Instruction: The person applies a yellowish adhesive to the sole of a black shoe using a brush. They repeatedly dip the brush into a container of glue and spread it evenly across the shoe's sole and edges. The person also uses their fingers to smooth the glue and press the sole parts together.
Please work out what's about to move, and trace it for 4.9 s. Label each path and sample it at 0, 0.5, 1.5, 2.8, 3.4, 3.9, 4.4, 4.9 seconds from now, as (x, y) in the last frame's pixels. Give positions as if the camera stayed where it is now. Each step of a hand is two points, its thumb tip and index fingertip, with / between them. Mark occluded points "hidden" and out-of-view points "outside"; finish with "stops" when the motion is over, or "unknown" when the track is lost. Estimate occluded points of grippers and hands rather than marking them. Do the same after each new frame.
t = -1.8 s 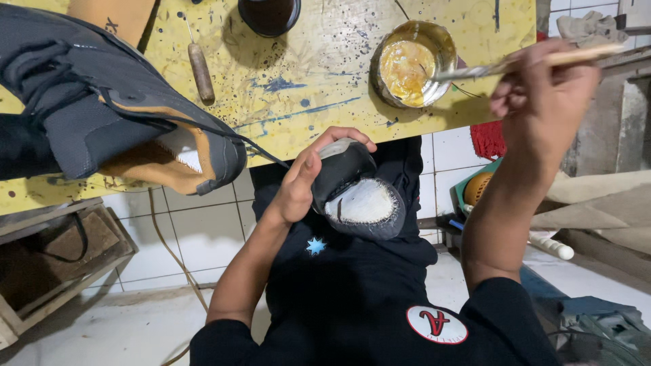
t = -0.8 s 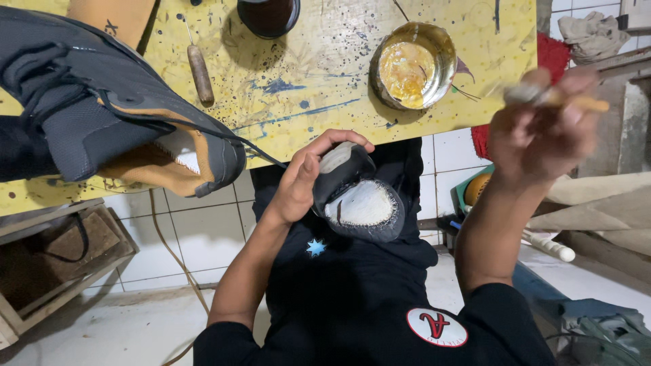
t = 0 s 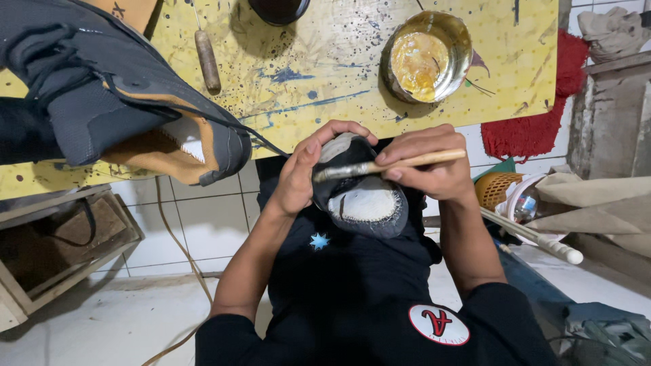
wooden-handled glue brush: (390, 165) (398, 164) (443, 169) (542, 132) (437, 181) (437, 180) (430, 184) (500, 89)
left hand: (314, 138)/(367, 128) (316, 139)/(366, 128) (321, 144)/(366, 132) (325, 144)/(366, 138) (324, 141)/(368, 132) (324, 140)/(368, 132) (323, 141)/(366, 131) (327, 144)/(366, 136)
right hand: (386, 170)/(383, 162) (390, 165)/(386, 159) (453, 161)/(444, 162) (569, 124)/(541, 130) (424, 176)/(426, 180) (429, 173)/(428, 176) (418, 174)/(416, 179) (499, 77)/(495, 84)

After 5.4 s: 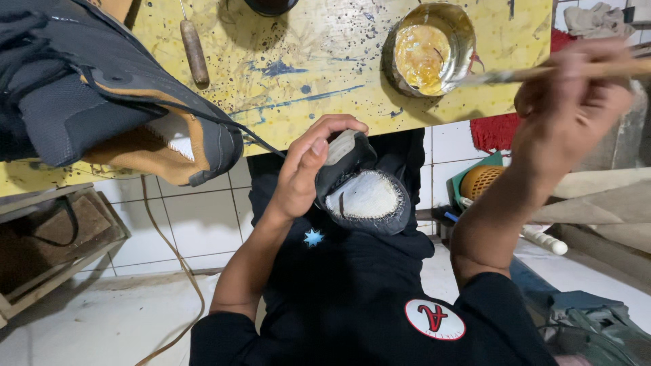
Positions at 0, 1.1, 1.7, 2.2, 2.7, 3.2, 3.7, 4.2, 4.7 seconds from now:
wooden-handled glue brush: (549, 73) (427, 188) (410, 167) (418, 157) (455, 157) (545, 56) (561, 79) (394, 170) (385, 160)
right hand: (578, 62)/(562, 72) (413, 196)/(410, 189) (398, 172)/(398, 169) (401, 151)/(403, 150) (477, 160)/(480, 151) (539, 40)/(524, 47) (593, 58)/(577, 79) (391, 179)/(384, 176) (383, 175)/(369, 174)

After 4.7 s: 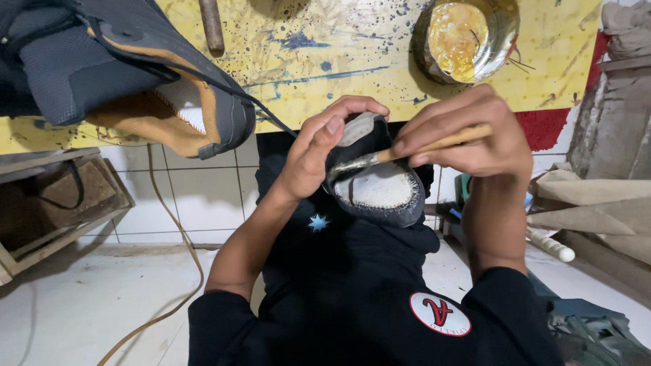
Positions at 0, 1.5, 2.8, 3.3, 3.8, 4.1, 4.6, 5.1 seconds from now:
wooden-handled glue brush: (409, 149) (573, 53) (595, 78) (539, 192) (556, 141) (531, 153) (572, 147) (540, 174)
black shoe with peeled-back sole: (374, 173) (379, 179) (392, 180) (397, 181) stops
left hand: (337, 119)/(383, 111) (345, 129)/(385, 120) (364, 132)/(395, 120) (375, 129)/(400, 117) stops
right hand: (404, 165)/(390, 163) (597, 40)/(586, 48) (638, 34)/(619, 58) (540, 187)/(515, 183) (535, 148)/(512, 153) (518, 152)/(497, 158) (550, 147)/(532, 161) (513, 180)/(498, 182)

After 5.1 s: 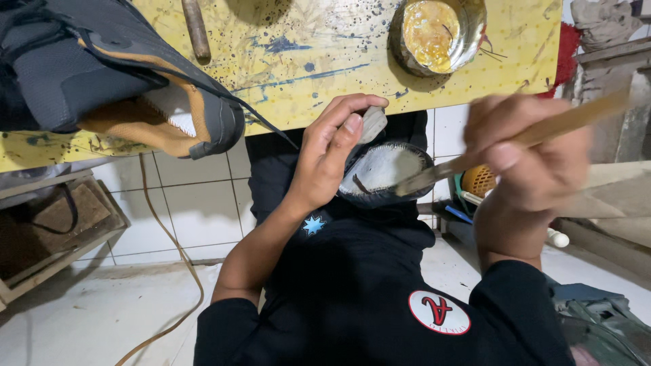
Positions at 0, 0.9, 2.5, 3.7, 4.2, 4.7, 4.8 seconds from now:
wooden-handled glue brush: (514, 144) (428, 182) (486, 211) (533, 32) (611, 38) (589, 82) (571, 123)
black shoe with peeled-back sole: (381, 164) (386, 161) (386, 161) (398, 162) (396, 162) (385, 170) (384, 169)
left hand: (356, 118)/(382, 105) (361, 120)/(383, 102) (359, 125)/(381, 106) (363, 126)/(386, 109) (357, 132)/(382, 115) (338, 153)/(368, 132) (338, 148)/(368, 128)
right hand: (489, 152)/(476, 157) (374, 200)/(399, 211) (484, 201)/(495, 197) (534, 14)/(512, 24) outside/(578, 29) (634, 66)/(594, 73) (592, 117)/(566, 120)

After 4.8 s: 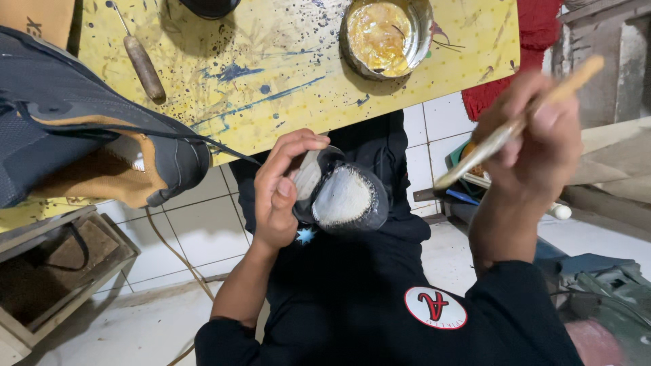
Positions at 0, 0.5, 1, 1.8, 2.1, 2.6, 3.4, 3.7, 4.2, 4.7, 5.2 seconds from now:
wooden-handled glue brush: (519, 122) (501, 185) (488, 205) (515, 211) (503, 207) (496, 268) (472, 22) (476, 4) (498, 33) (541, 84) (487, 268)
black shoe with peeled-back sole: (341, 191) (335, 186) (336, 187) (338, 188) (334, 196) (339, 206) (348, 213) (353, 212) (359, 213) (363, 210) (368, 203)
left hand: (285, 182)/(323, 149) (277, 170)/(316, 140) (278, 168)/(317, 140) (284, 171)/(320, 141) (279, 188)/(315, 152) (280, 209)/(315, 171) (347, 289)/(325, 218) (354, 294)/(336, 229) (363, 297)/(344, 233) (363, 286)/(344, 223) (382, 283)/(361, 222)
right hand: (538, 114)/(514, 119) (484, 191)/(474, 179) (463, 211)/(457, 201) (484, 210)/(480, 205) (483, 208)/(480, 203) (475, 265)/(469, 268) (451, 28)/(442, 24) (471, 1)/(452, 7) outside/(544, 19) (562, 67)/(530, 83) (456, 259)/(455, 245)

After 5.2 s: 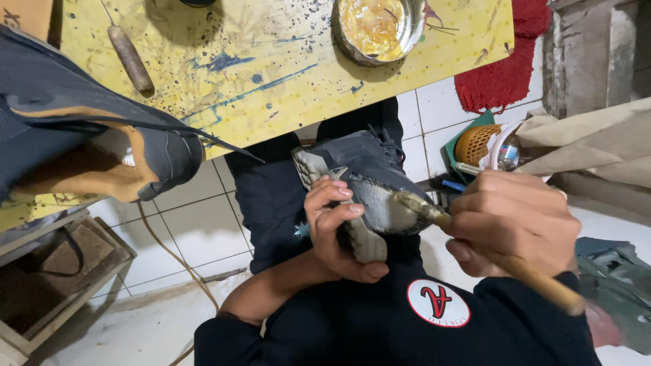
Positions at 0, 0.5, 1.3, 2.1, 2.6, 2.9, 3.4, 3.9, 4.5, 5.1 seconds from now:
wooden-handled glue brush: (486, 249) (509, 236) (531, 227) (488, 223) (472, 222) (484, 140) outside (443, 13) outside (461, 6)
black shoe with peeled-back sole: (364, 191) (367, 192) (365, 193) (361, 198) (359, 198) (354, 198) (346, 198) (347, 200) (347, 198) (350, 193)
left hand: (381, 270)/(358, 211) (387, 273)/(362, 214) (381, 271)/(357, 213) (374, 274)/(353, 213) (376, 277)/(355, 216) (373, 278)/(351, 217) (358, 272)/(341, 205) (360, 271)/(342, 204) (356, 265)/(340, 196) (359, 260)/(342, 193)
right hand: (455, 242)/(453, 228) (471, 225)/(458, 224) (509, 228)/(502, 224) (465, 231)/(459, 218) (454, 232)/(447, 221) (593, 178)/(573, 176) (475, 1)/outside (419, 13)/(423, 17) outside outside/(437, 3)

